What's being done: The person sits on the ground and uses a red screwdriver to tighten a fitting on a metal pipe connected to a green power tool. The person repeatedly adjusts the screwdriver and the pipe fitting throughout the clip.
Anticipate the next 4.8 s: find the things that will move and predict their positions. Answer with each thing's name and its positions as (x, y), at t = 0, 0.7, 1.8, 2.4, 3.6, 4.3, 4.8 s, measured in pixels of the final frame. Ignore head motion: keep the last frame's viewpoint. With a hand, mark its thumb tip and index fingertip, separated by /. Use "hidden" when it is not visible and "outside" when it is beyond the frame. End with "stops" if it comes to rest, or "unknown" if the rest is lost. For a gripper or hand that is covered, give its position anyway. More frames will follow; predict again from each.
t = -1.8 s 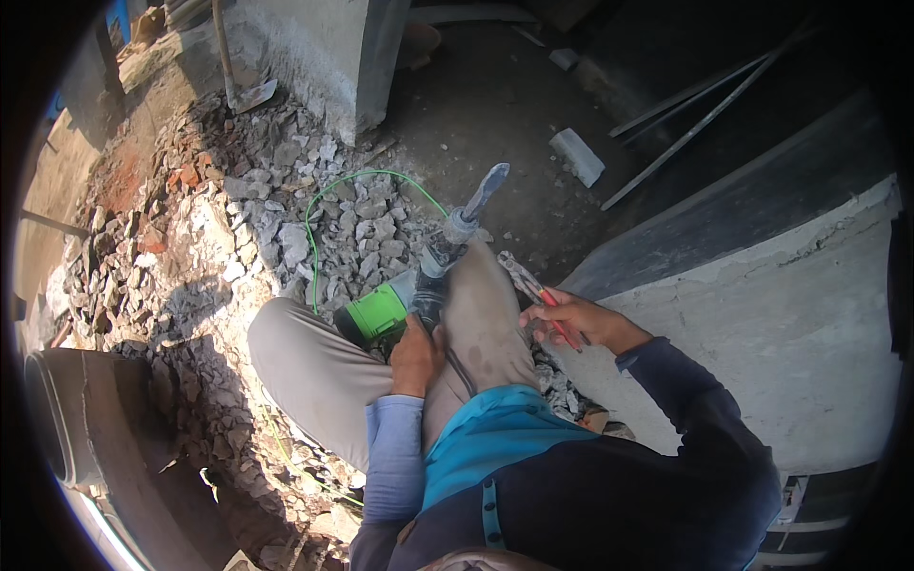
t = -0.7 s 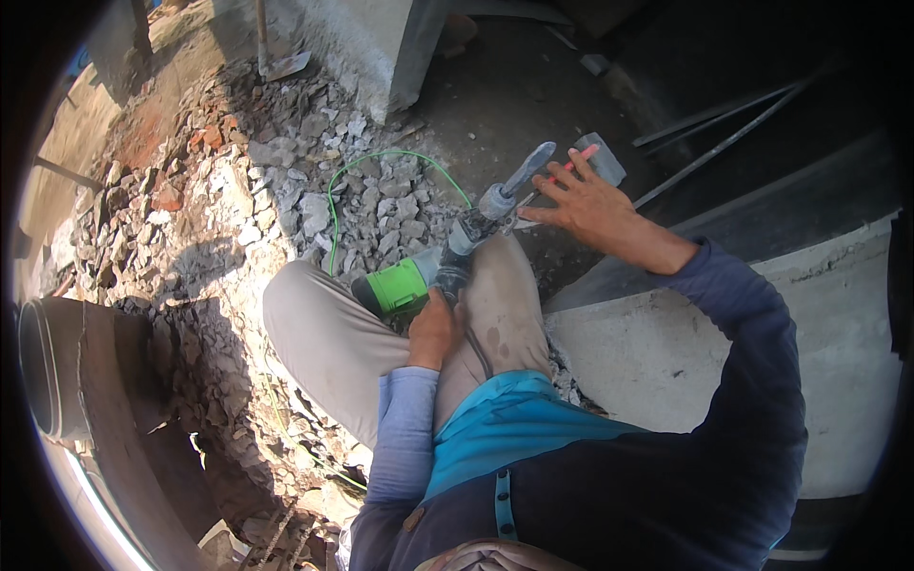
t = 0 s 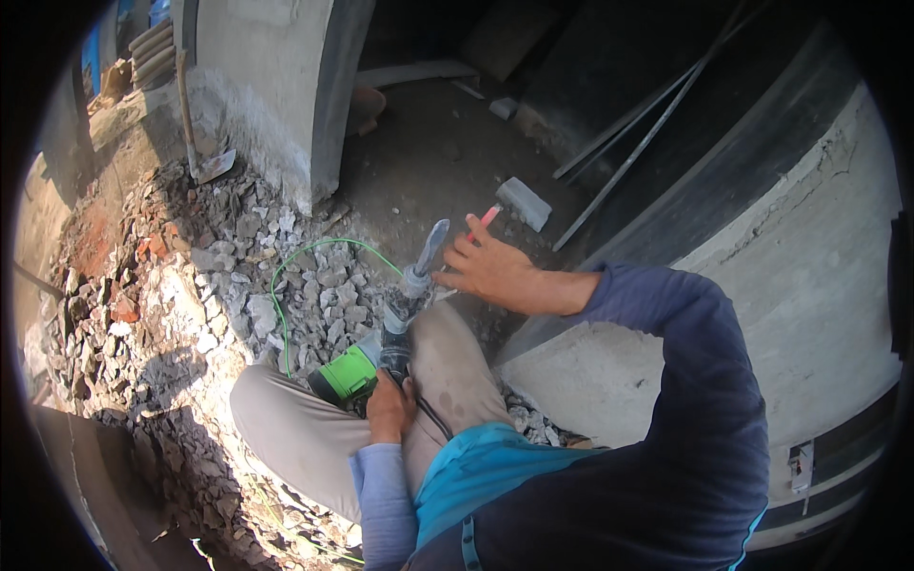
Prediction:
red-handled pliers: (457, 263) (460, 269) (455, 267) (453, 265) (455, 267) (452, 265) (490, 303)
right hand: (472, 277)/(435, 273) (477, 274)/(466, 248) (476, 270)/(439, 253) (478, 267)/(438, 250) (471, 273)/(469, 242) (469, 262)/(458, 231) (510, 303)/(502, 297)

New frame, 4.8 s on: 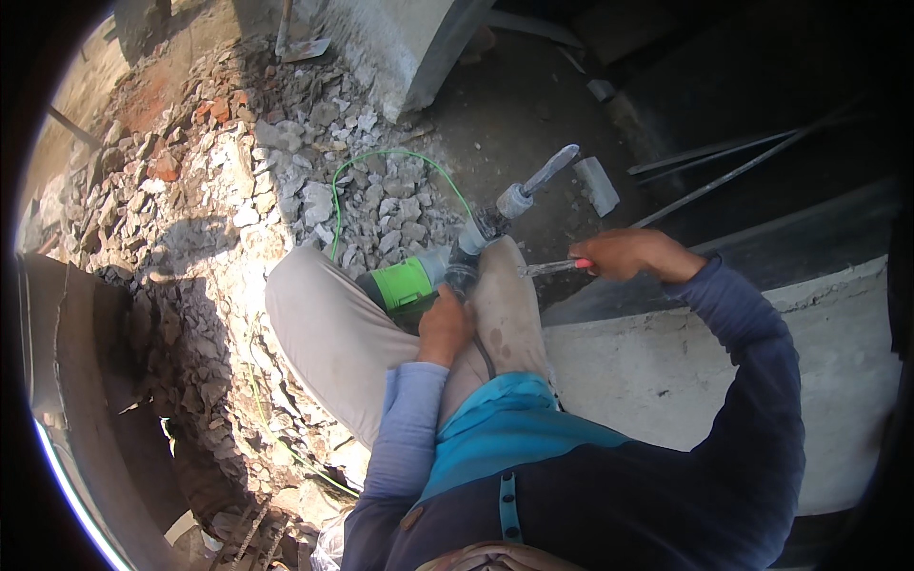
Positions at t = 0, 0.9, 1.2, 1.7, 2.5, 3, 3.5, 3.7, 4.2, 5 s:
green and gray demolition hammer with chisel: (447, 263) (446, 256) (448, 260) (453, 278) (457, 276) (466, 273) stops
red-handled pliers: (571, 264) (522, 295) (511, 279) (536, 253) (546, 294) (570, 305) (580, 297) (584, 279) (574, 262) (573, 256)
left hand: (469, 305)/(447, 294) (455, 292)/(431, 281) (454, 297)/(429, 282) (453, 330)/(430, 305) (458, 333)/(437, 312) (547, 299)/(550, 310) (545, 284)/(560, 288) (554, 273)/(565, 276) (550, 266)/(561, 263) (554, 263)/(562, 256)
right hand: (590, 271)/(584, 263) (528, 303)/(517, 290) (505, 279)/(490, 269) (529, 253)/(516, 246) (540, 312)/(530, 290) (591, 331)/(573, 297) (619, 293)/(612, 289) (630, 266)/(624, 264) (617, 241)/(611, 240) (613, 230)/(602, 231)

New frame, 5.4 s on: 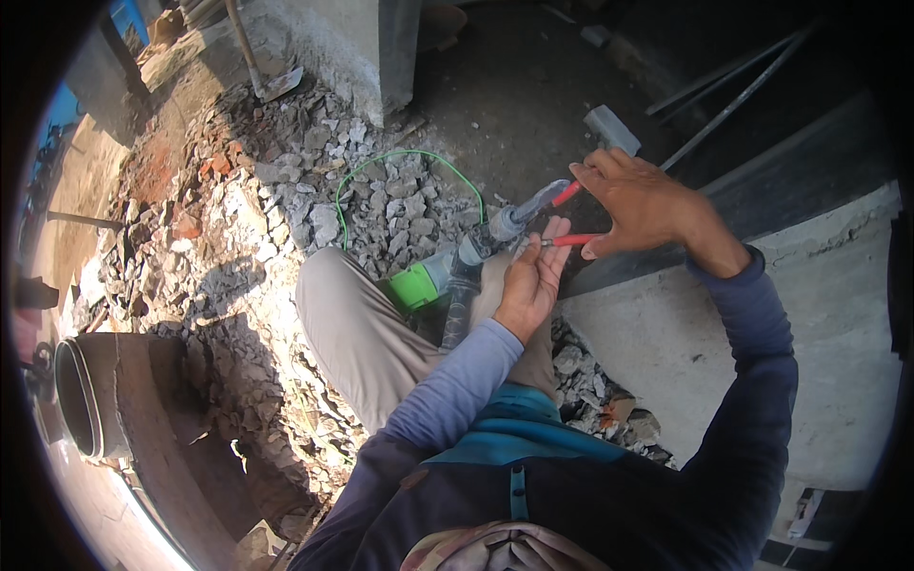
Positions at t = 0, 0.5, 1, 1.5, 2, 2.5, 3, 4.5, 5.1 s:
red-handled pliers: (554, 223) (553, 224) (556, 226) (562, 241) (558, 233) (552, 220) (553, 219) (553, 216) (557, 229)
left hand: (533, 236)/(543, 224) (532, 234)/(545, 223) (542, 229)/(568, 230) (549, 226)/(569, 214) (558, 225)/(565, 203) (535, 199)/(561, 185) (534, 201)/(565, 186) (537, 195)/(564, 181) (543, 204)/(567, 198)
right hand: (596, 246)/(585, 168) (592, 212)/(580, 169) (598, 227)/(593, 190) (592, 266)/(604, 224) (590, 197)/(589, 195) (592, 230)/(579, 177) (583, 213)/(579, 183) (586, 207)/(577, 168) (592, 238)/(591, 201)

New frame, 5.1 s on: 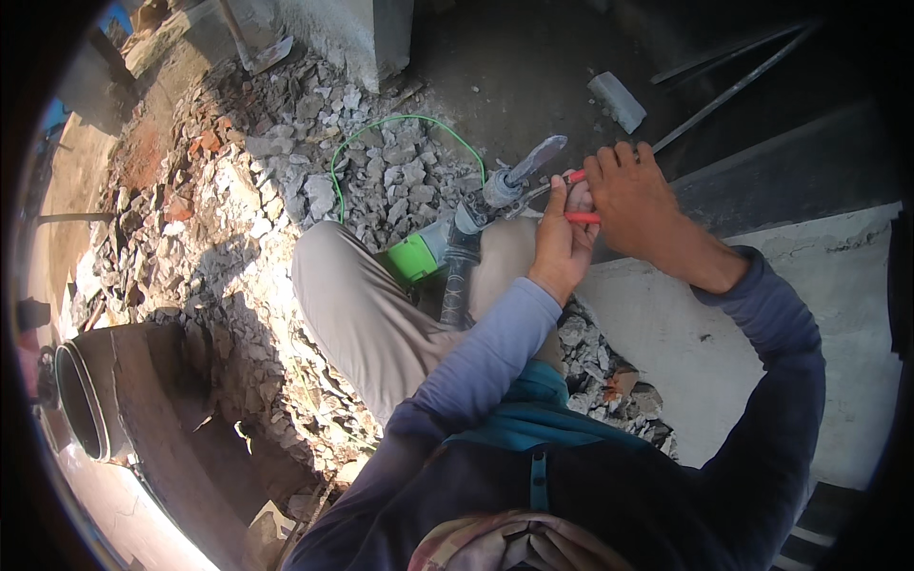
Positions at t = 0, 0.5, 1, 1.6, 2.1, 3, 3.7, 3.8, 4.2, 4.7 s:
red-handled pliers: (567, 198) (562, 183) (557, 178) (558, 172) (573, 177) (580, 191) (579, 201) (581, 189) (579, 186) (575, 179)
left hand: (552, 172)/(577, 166) (541, 164)/(569, 153) (539, 161)/(560, 154) (587, 231)/(561, 185) (588, 191)/(564, 134) (597, 199)/(587, 148) (594, 205)/(596, 144) (592, 195)/(596, 131) (589, 192)/(591, 127) (583, 190)/(581, 120)
right hand: (605, 209)/(604, 171) (592, 153)/(588, 147) (591, 181)/(581, 129) (592, 166)/(582, 130) (598, 175)/(584, 137) (611, 200)/(609, 165) (611, 192)/(608, 175) (612, 165)/(599, 158) (609, 157)/(596, 154) (599, 141)/(589, 139)

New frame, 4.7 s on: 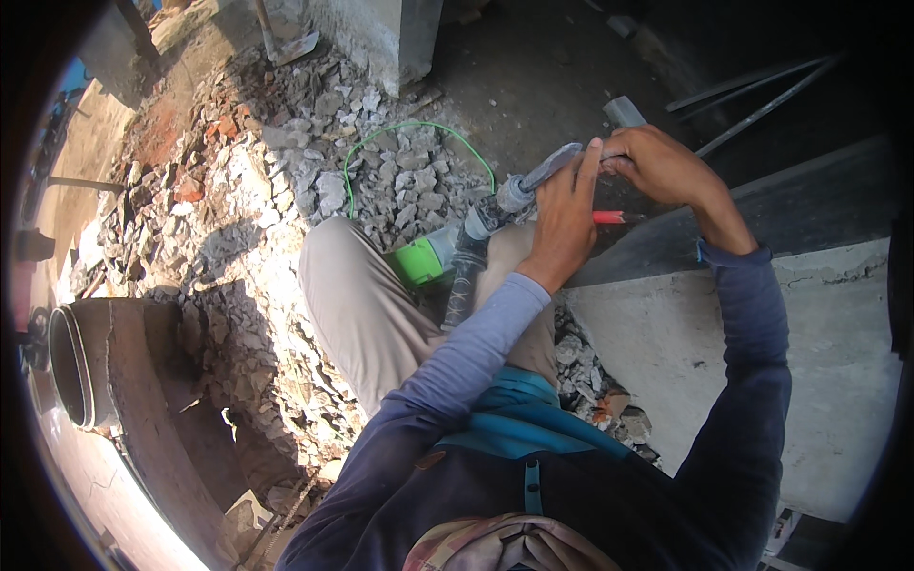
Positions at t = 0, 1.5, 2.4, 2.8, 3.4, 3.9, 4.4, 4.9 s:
red-handled pliers: (583, 200) (580, 184) (589, 193) (588, 199) (583, 230) (523, 207) (528, 206) (580, 226)
left hand: (590, 211)/(594, 143) (583, 188)/(572, 144) (605, 203)/(585, 150) (601, 217)/(593, 157) (586, 249)/(617, 193) (507, 189)/(516, 174) (539, 194)/(545, 173) (590, 227)/(596, 181)
right hand: (609, 165)/(600, 162) (686, 165)/(615, 117) (672, 163)/(622, 134) (674, 174)/(634, 146) (641, 179)/(632, 167) (619, 193)/(614, 183) (612, 198)/(609, 189) (639, 210)/(637, 193)

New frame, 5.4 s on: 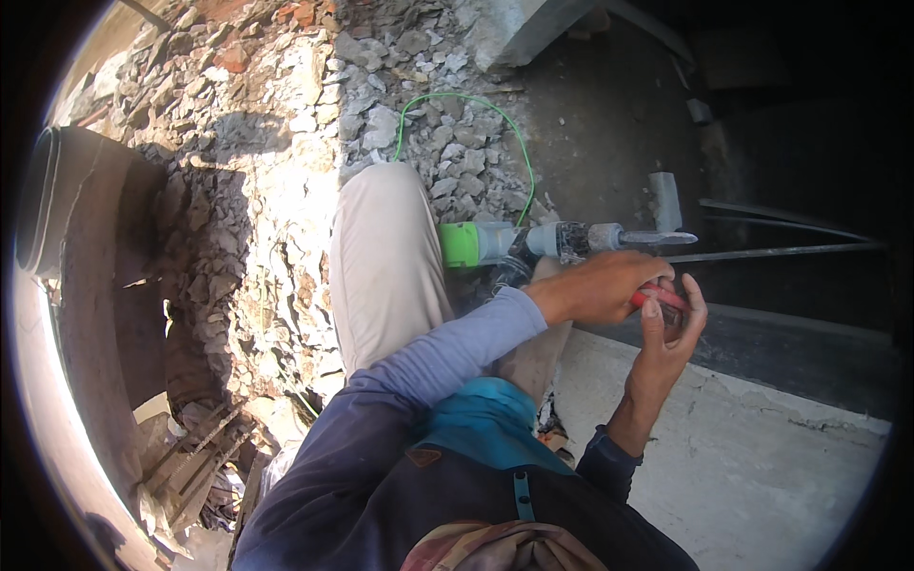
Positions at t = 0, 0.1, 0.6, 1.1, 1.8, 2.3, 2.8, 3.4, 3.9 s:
green and gray demolition hammer with chisel: (510, 241) (510, 241) (510, 241) (510, 241) (547, 241) (504, 242) (487, 232) (474, 217) (478, 238)
red-handled pliers: (643, 295) (640, 296) (638, 288) (598, 342) (571, 350) (634, 250) (614, 208) (579, 155) (577, 205)
left hand: (644, 303)/(666, 280) (633, 309)/(662, 284) (632, 283)/(659, 249) (617, 372)/(628, 366) (572, 259)/(569, 247) (516, 288)/(490, 266) (498, 273)/(472, 261) (507, 242)/(477, 239) (509, 254)/(511, 257)
right hand: (646, 300)/(688, 277) (648, 301)/(685, 279) (657, 311)/(671, 298) (631, 384)/(612, 345) (575, 358)/(562, 358) (610, 256)/(612, 239) (588, 216)/(587, 201) (557, 169)/(553, 155) (559, 217)/(556, 207)

